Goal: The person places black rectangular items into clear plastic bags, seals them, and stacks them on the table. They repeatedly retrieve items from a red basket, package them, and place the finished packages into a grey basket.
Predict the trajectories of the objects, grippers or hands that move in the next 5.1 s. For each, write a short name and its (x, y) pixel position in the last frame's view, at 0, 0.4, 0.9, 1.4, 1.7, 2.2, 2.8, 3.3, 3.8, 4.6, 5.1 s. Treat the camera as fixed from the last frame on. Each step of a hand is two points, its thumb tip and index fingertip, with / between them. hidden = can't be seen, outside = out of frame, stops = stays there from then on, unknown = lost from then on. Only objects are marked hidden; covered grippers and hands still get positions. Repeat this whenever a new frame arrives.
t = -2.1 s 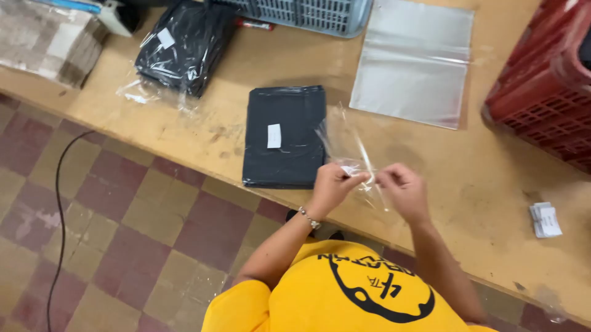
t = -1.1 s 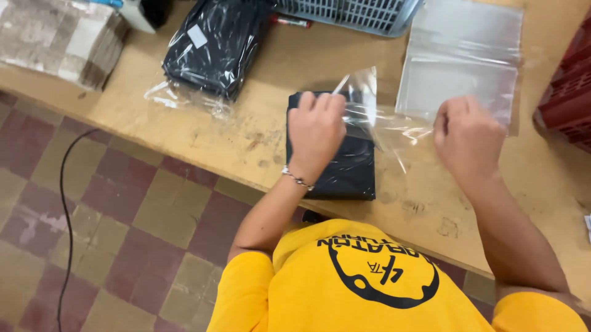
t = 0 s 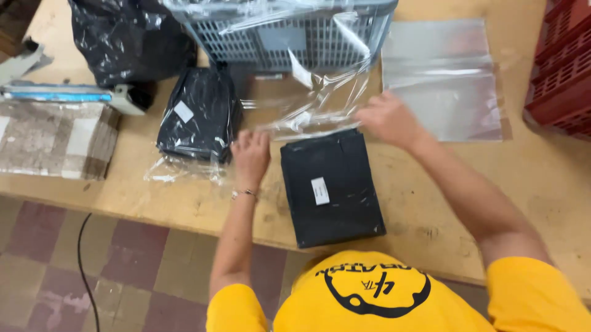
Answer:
clear plastic bag: (305, 83) (308, 103) (300, 104) (314, 111) (320, 107) (325, 111) (331, 123) (328, 123) (332, 123) (334, 120) (333, 117)
labelled stack of black bags: (331, 188) (331, 188) (331, 188) (337, 193) (339, 190) (340, 192) (340, 192) (340, 192) (340, 192) (340, 197) (339, 192)
left hand: (263, 141)/(265, 141) (274, 151)/(276, 149) (281, 148)/(278, 148) (293, 162)/(295, 165) (291, 151)/(293, 155) (309, 150)/(296, 155) (295, 167)/(293, 172) (289, 169)/(287, 168) (292, 163)/(292, 163) (300, 168)/(301, 167) (294, 168)/(291, 170)
right hand: (356, 119)/(362, 121) (347, 122)/(344, 123) (346, 126)/(349, 127) (363, 145)/(360, 148) (377, 140)/(375, 146) (367, 147)/(380, 146) (386, 140)/(387, 148) (368, 144)/(365, 144) (364, 147)/(364, 153) (366, 155)/(363, 162) (382, 153)/(387, 155)

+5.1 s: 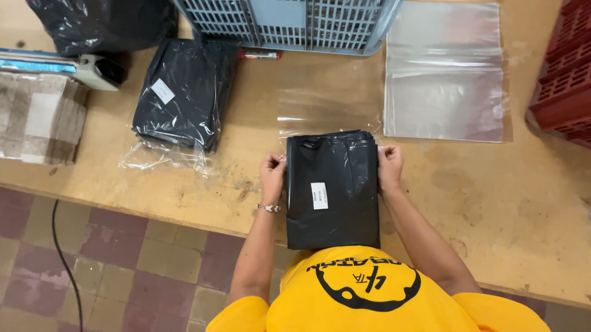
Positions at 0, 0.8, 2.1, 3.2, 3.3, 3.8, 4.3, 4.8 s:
clear plastic bag: (330, 106) (331, 100) (329, 129) (331, 123) (327, 100) (298, 121) (301, 128) (298, 129)
labelled stack of black bags: (332, 190) (334, 189) (333, 191) (334, 169) (329, 145) (298, 123) (298, 128) (294, 131)
left hand: (286, 160)/(282, 163) (296, 137)/(287, 145) (285, 176)/(292, 169) (235, 115)/(243, 137) (225, 81)/(236, 98) (238, 161)/(245, 171) (240, 186)/(240, 194) (262, 186)/(255, 184)
right hand: (379, 147)/(384, 150) (364, 141)/(379, 144) (369, 164)/(364, 158) (446, 107)/(446, 130) (449, 71)/(440, 90) (366, 160)/(370, 170) (327, 173)/(327, 172) (328, 167)/(329, 167)

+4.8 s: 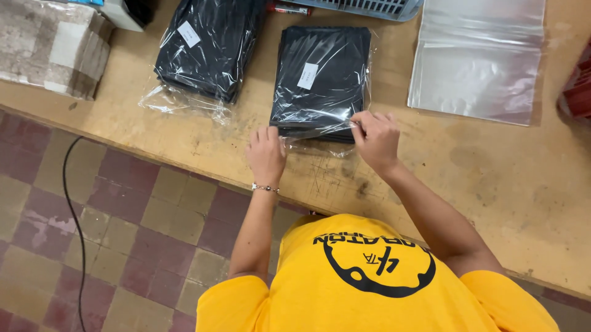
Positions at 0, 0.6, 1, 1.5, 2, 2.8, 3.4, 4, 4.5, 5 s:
clear plastic bag: (321, 90) (322, 101) (317, 102) (294, 74) (286, 61) stops
labelled stack of black bags: (320, 83) (320, 83) (318, 89) (301, 60) (295, 51) stops
stack of black bags: hidden hidden hidden hidden hidden outside outside outside outside (518, 151)
left hand: (280, 139)/(274, 136) (261, 163)/(262, 163) (266, 130)/(262, 128) (278, 120)/(277, 119) (467, 153)/(465, 156) outside outside outside outside (526, 246)/(502, 242)
right hand: (351, 123)/(352, 123) (368, 171)/(372, 170) (328, 142)/(353, 113) (339, 135)/(341, 120) outside/(590, 147) outside outside outside outside (567, 163)/(547, 162)

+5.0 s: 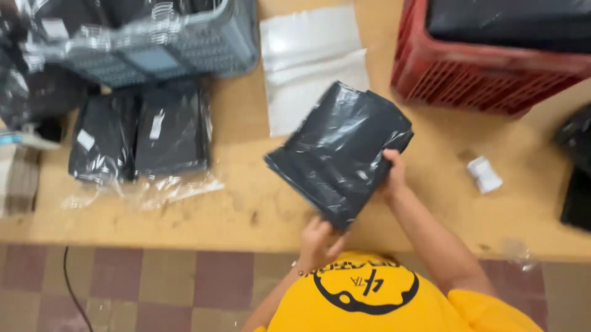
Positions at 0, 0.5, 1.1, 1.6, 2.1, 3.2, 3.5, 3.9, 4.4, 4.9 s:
stack of black bags: (339, 152) (360, 171) (356, 173) (357, 164) (361, 163) (358, 159) (360, 157) (334, 167) (339, 185) (339, 185)
stack of black bags: (508, 20) (508, 20) (508, 20) (508, 20) (508, 20) (508, 20) (508, 20) (508, 20) (508, 20) outside
left hand: (353, 235)/(334, 237) (303, 214)/(304, 195) (314, 182)/(310, 179) (309, 190)/(307, 183) (303, 192)/(300, 194) (300, 185)/(294, 181) (310, 175)/(306, 174) (291, 192)/(285, 184) (398, 65)/(402, 60) outside/(422, 3)
right hand: (382, 149)/(374, 151) (377, 219)/(392, 216) (372, 222)/(378, 228) (368, 221)/(380, 219) (372, 224)/(377, 225) (363, 216)/(375, 213) (364, 202)/(382, 204) (345, 214)/(364, 207) (495, 33)/(496, 17) (490, 27)/outside

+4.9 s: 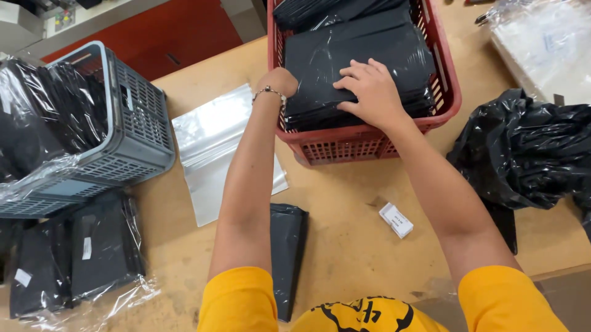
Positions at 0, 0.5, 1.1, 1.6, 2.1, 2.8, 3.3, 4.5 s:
stack of black bags: (356, 66) (359, 61) (358, 67) (289, 208) (276, 244) (264, 255) (260, 255) (267, 277)
left hand: (285, 84)/(288, 91) (293, 75)/(288, 86) (305, 63)/(303, 70) (262, 294)/(244, 291) (236, 329)/(228, 320) (221, 303)/(214, 287) (220, 290)/(217, 292) (277, 285)/(269, 269)
right hand: (340, 107)/(337, 86) (341, 114)/(343, 116) (347, 112)/(330, 118) (346, 175)/(347, 161) (297, 220)/(309, 212) (304, 218)/(320, 215) (292, 263)/(306, 247) (392, 230)/(410, 221)

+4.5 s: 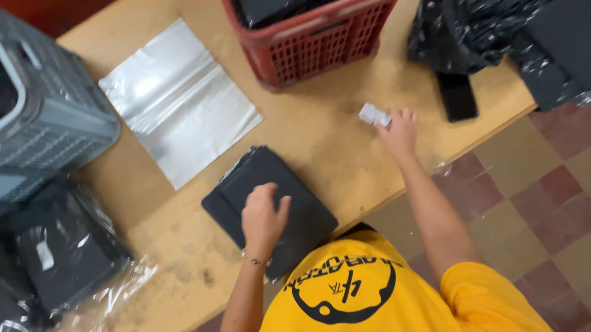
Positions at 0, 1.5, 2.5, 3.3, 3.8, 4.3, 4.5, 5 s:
small white label: (374, 114) (273, 218) (265, 214) stops
left hand: (288, 199)/(276, 186) (200, 165)/(204, 162) (155, 134)/(159, 136) (203, 157)/(194, 154) (211, 166)/(207, 168) (212, 167)/(207, 167) (219, 170)/(210, 171) (225, 167)/(222, 165)
right hand: (375, 125)/(388, 111) (284, 219)/(282, 209) (210, 152)/(199, 146) (213, 137)/(220, 135) (218, 149)/(223, 146) (225, 148)/(228, 145) (231, 151)/(231, 147) (231, 153)/(228, 151)

